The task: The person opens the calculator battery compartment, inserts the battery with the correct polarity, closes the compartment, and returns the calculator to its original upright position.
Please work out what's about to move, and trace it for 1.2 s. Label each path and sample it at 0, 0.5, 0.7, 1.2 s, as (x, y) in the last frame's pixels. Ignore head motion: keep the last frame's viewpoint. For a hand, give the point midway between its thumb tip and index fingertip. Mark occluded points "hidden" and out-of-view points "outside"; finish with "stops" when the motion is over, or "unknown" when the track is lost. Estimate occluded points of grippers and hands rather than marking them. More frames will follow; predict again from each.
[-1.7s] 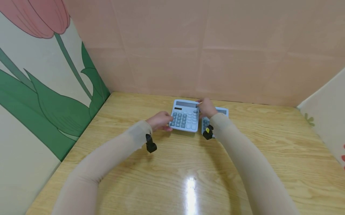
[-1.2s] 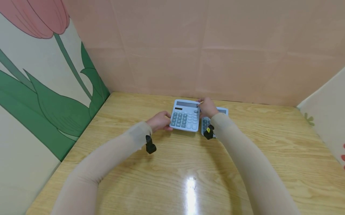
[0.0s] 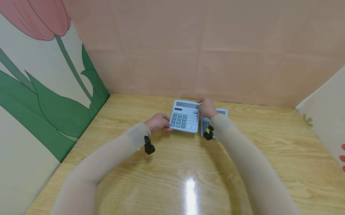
light blue calculator: (185, 116) (185, 116) (184, 115) (183, 109)
left hand: (177, 124) (176, 123) (176, 122) (174, 116)

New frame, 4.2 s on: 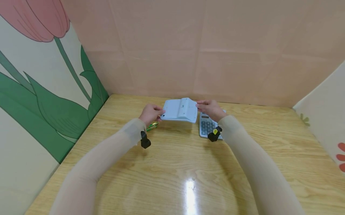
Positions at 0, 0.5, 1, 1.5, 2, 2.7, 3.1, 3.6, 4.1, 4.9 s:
light blue calculator: (180, 110) (179, 112) (179, 114) (179, 120) (179, 130) (177, 136) stops
small light blue battery cover: (184, 108) (185, 109) (184, 112) (184, 118) (183, 128) (182, 135) stops
left hand: (171, 111) (171, 112) (171, 115) (171, 122) (170, 131) (168, 138) stops
right hand: (203, 105) (201, 107) (200, 110) (201, 117) (200, 125) (198, 133) (197, 134) (197, 135) stops

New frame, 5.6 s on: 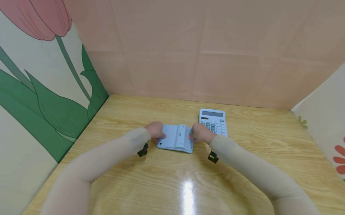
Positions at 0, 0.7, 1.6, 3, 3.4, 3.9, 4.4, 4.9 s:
small light blue battery cover: (181, 137) (181, 137) (181, 136) (182, 135) (182, 135) (183, 134) (185, 130) (212, 112)
right hand: (196, 137) (189, 133) (188, 130) (187, 135) (187, 135) (186, 134) (191, 129) (217, 112)

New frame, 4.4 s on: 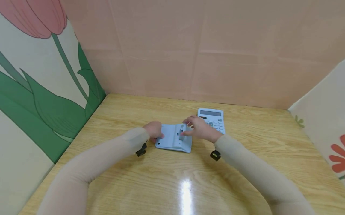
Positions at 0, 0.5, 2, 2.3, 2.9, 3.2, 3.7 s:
small light blue battery cover: (183, 130) (211, 111) (231, 122) (231, 122) (231, 122) (231, 122) (229, 126)
right hand: (189, 128) (215, 111) (236, 122) (236, 123) (235, 123) (235, 122) (226, 110)

